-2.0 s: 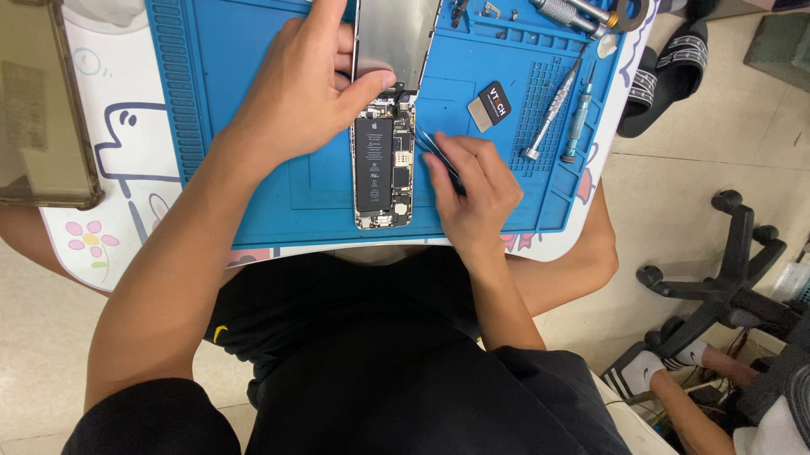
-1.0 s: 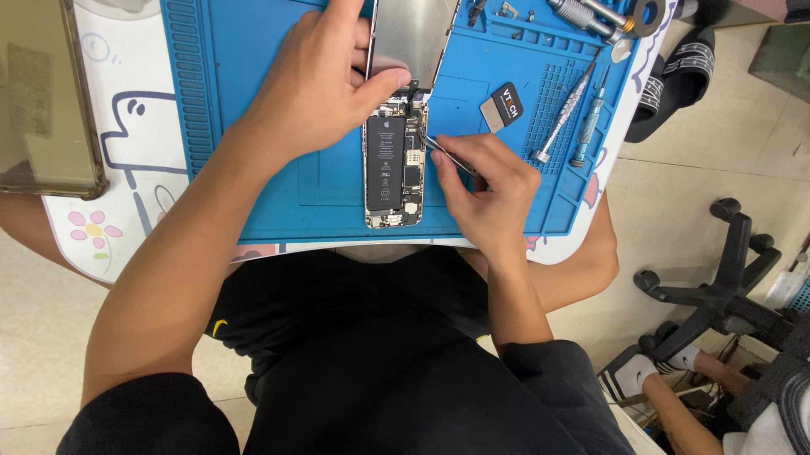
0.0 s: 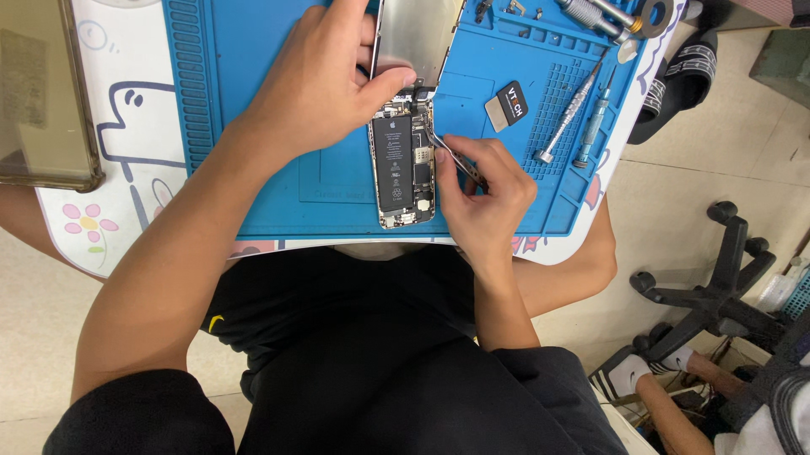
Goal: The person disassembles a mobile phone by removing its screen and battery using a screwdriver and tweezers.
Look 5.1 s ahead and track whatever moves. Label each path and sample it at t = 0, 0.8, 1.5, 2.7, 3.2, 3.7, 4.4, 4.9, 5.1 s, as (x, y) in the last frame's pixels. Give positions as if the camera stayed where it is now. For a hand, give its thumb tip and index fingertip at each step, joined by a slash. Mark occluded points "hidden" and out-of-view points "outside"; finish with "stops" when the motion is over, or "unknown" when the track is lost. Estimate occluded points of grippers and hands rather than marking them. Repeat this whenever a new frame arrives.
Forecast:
white phone screen assembly: (416, 35) (414, 34) (418, 20) (428, 10) (439, 141) (441, 101) (431, 11) (425, 13) (425, 14)
curved metal tweezers: (458, 161) (475, 147) (508, 108) outside outside (535, 34) (507, 135) (477, 137) (476, 139)
left hand: (408, 76)/outside (410, 77)/outside (413, 76)/outside (414, 78)/(402, 0) (386, 118)/(415, 121) (398, 110)/(418, 107) (417, 81)/(424, 17) (417, 78)/(415, 16) (419, 76)/(409, 23)
right hand: (443, 148)/(442, 145) (483, 155)/(473, 135) (507, 101)/(491, 107) outside outside outside (503, 137)/(498, 113) (460, 133)/(465, 119) (454, 133)/(460, 123)

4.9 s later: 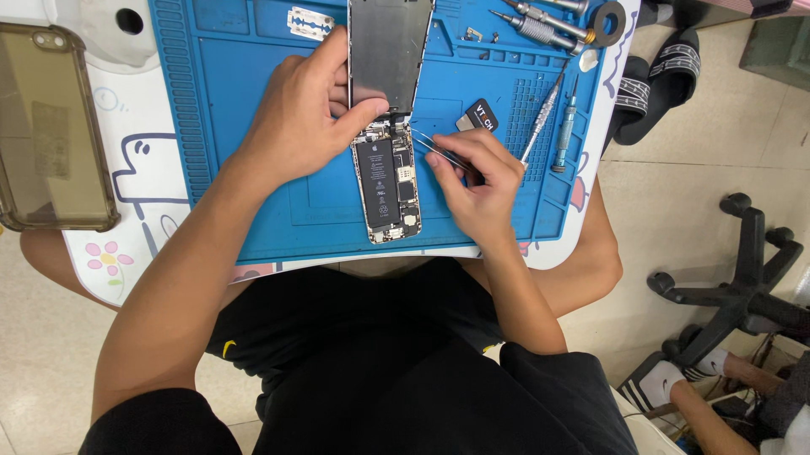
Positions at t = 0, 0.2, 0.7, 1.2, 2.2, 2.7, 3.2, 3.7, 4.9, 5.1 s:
white phone screen assembly: (386, 53) (386, 54) (386, 60) (386, 63) (381, 71) stops
curved metal tweezers: (448, 154) (447, 156) (443, 158) (443, 159) (442, 147) (454, 142) (446, 152) (442, 147) (429, 160) (431, 159)
left hand: (386, 108)/(377, 56) (387, 106)/(372, 63) (384, 106)/(368, 60) (383, 107)/(375, 44) (383, 114)/(363, 63) (385, 111)/(367, 54) (385, 103)/(362, 24) (383, 100)/(365, 32) (382, 105)/(362, 34) (382, 102)/(361, 27)
right hand: (433, 152)/(435, 140) (427, 153)/(431, 143) (421, 151)/(420, 147) (421, 151)/(422, 145) (422, 145)/(423, 145) (443, 145)/(443, 139) (425, 151)/(427, 140) (427, 144)/(427, 133) (415, 153)/(414, 147) (418, 151)/(417, 147)

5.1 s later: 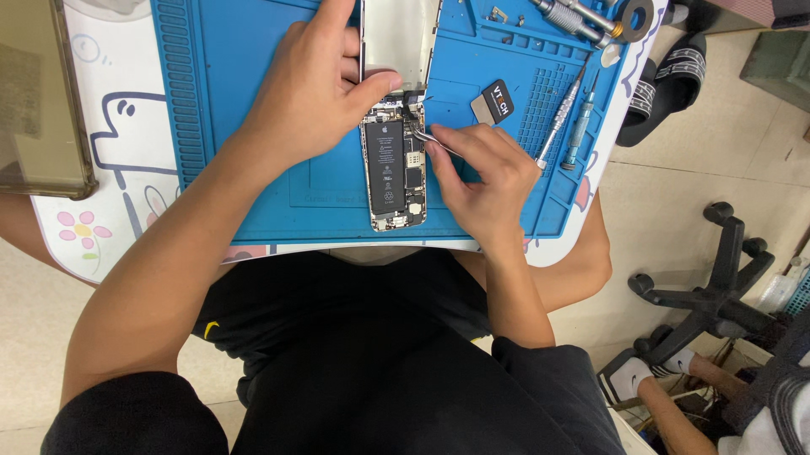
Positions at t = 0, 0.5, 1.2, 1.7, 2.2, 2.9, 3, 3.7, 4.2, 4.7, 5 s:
white phone screen assembly: (399, 40) (397, 43) (396, 44) (392, 37) (238, 9) (184, 88) (184, 92) (217, 107) (255, 110) (234, 89) (234, 90)
curved metal tweezers: (444, 147) (438, 154) (434, 157) (463, 154) (475, 157) (477, 158) (492, 164) (442, 239) (421, 241) (395, 235) (394, 237)
left hand: (398, 80)/outside (395, 82)/(382, 8) (395, 83)/(384, 13) (393, 80)/outside (277, 66)/(252, 16) (176, 121)/(69, 95) (166, 136)/(114, 98) (186, 171)/(130, 140) (270, 197)/(189, 141) (278, 168)/(175, 158) (375, 172)/(378, 133)
right hand: (431, 137)/(431, 132) (427, 143)/(430, 140) (428, 146)/(427, 146) (451, 145)/(452, 145) (464, 147)/(459, 147) (458, 145)/(457, 145) (460, 156)/(465, 147) (411, 231)/(438, 201) (387, 231)/(418, 205) (370, 228)/(396, 188) (373, 231)/(391, 192)

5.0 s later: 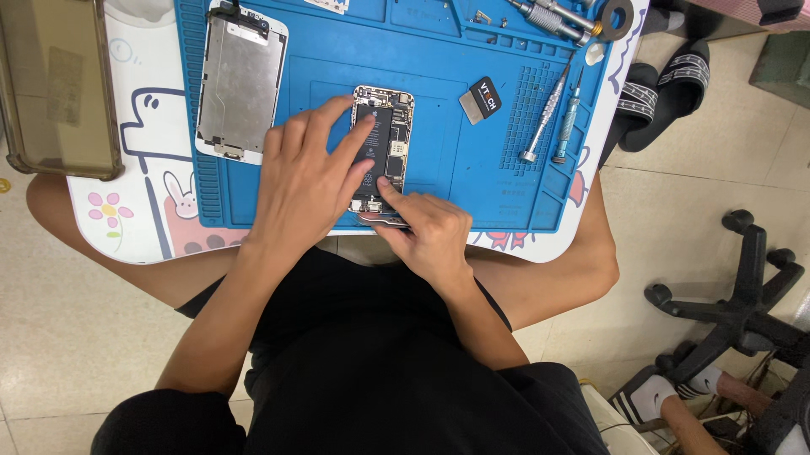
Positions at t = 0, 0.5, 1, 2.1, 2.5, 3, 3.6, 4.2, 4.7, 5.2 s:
open phone body with battery: (382, 150) (386, 151) (388, 152) (385, 128) stops
curved metal tweezers: (386, 222) (387, 222) (385, 224) (387, 205) (389, 208) (389, 204) (390, 203) (476, 162) (510, 158) (524, 129)
left hand: (366, 160)/(367, 122) (387, 137)/(386, 109) (373, 131)/(381, 109) (363, 123)/(368, 77) (362, 118)/(368, 82) (373, 112)/(367, 81) (360, 102)/(357, 87) (371, 95)/(374, 58) (376, 97)/(378, 61) (383, 108)/(384, 62)
right hand: (366, 217)/(382, 180) (361, 217)/(378, 200) (364, 216)/(375, 204) (371, 197)/(383, 175) (367, 196)/(379, 178) (369, 193)/(384, 179) (368, 199)/(385, 180) (483, 173)/(467, 160) (508, 154)/(517, 146) (524, 128)/(530, 125)

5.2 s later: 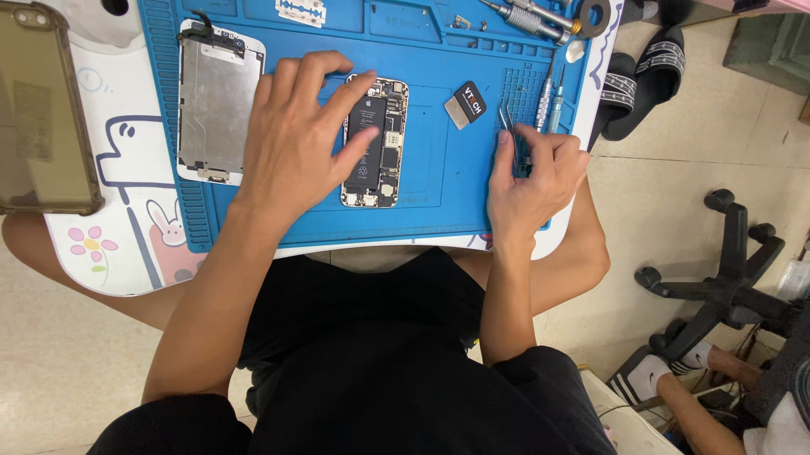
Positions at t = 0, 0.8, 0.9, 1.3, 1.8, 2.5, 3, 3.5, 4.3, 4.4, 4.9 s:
white phone screen assembly: (218, 104) (218, 104) (218, 104) (220, 106) (198, 108) stops
open phone body with battery: (375, 142) (375, 142) (375, 142) (375, 142) (375, 142) (370, 125) (370, 122) (369, 116) stops
teal precision screwdriver: (556, 111) (556, 111) (557, 121) (542, 124) (633, 167) (452, 208) (492, 152) (490, 136) (419, 125) (423, 121) (429, 99)
left hand: (368, 120)/(366, 75) (377, 187)/(367, 125) (360, 182)/(327, 128) (259, 133)/(198, 98) (270, 132)/(180, 95) (391, 192)/(360, 118) (385, 197)/(372, 97) (376, 204)/(395, 89) (375, 199)/(389, 103) stops
right hand: (511, 130)/(517, 128) (527, 152)/(546, 151) (548, 159)/(564, 146) (546, 149)/(554, 145) (624, 196)/(616, 189) (478, 177)/(471, 156) (513, 126)/(506, 102) (519, 116)/(523, 95) (454, 142)/(468, 124) (462, 135)/(475, 119) (478, 117)/(470, 97)

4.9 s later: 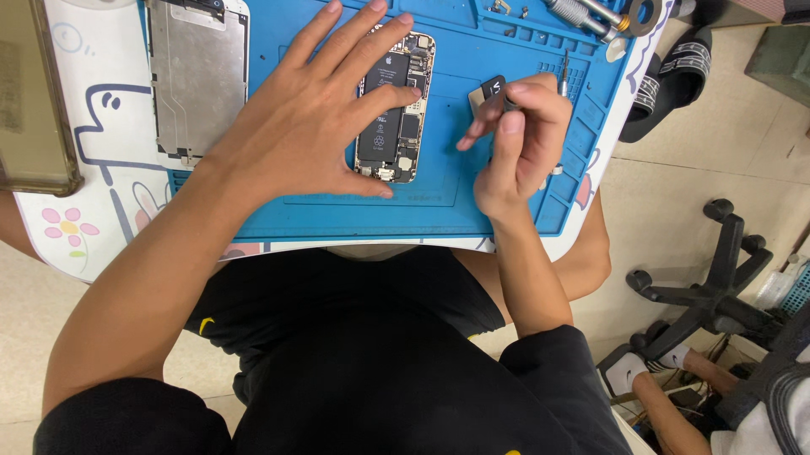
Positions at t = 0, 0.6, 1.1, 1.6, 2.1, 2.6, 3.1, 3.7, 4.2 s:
curved metal tweezers: (540, 140) (540, 140) (540, 140) (539, 133) (487, 187) (448, 159) (435, 158) (438, 170) (442, 173)
teal precision screwdriver: (497, 111) (426, 183) (509, 160) (532, 166) stops
left hand: (391, 197)/(417, 91) (392, 198)/(416, 92) (393, 196)/(420, 90) (393, 198)/(417, 92) (392, 196)/(418, 96) (394, 196)/(416, 92) (392, 194)/(416, 92) (390, 203)/(428, 76) (388, 204)/(428, 75)
right hand: (526, 124)/(520, 100) (436, 184)/(413, 183) (503, 163)/(484, 158) (538, 131)/(547, 120) (492, 189)/(509, 189) (445, 154)/(438, 151) (429, 155)/(431, 152) (422, 164)/(422, 165) (422, 162)/(424, 155)

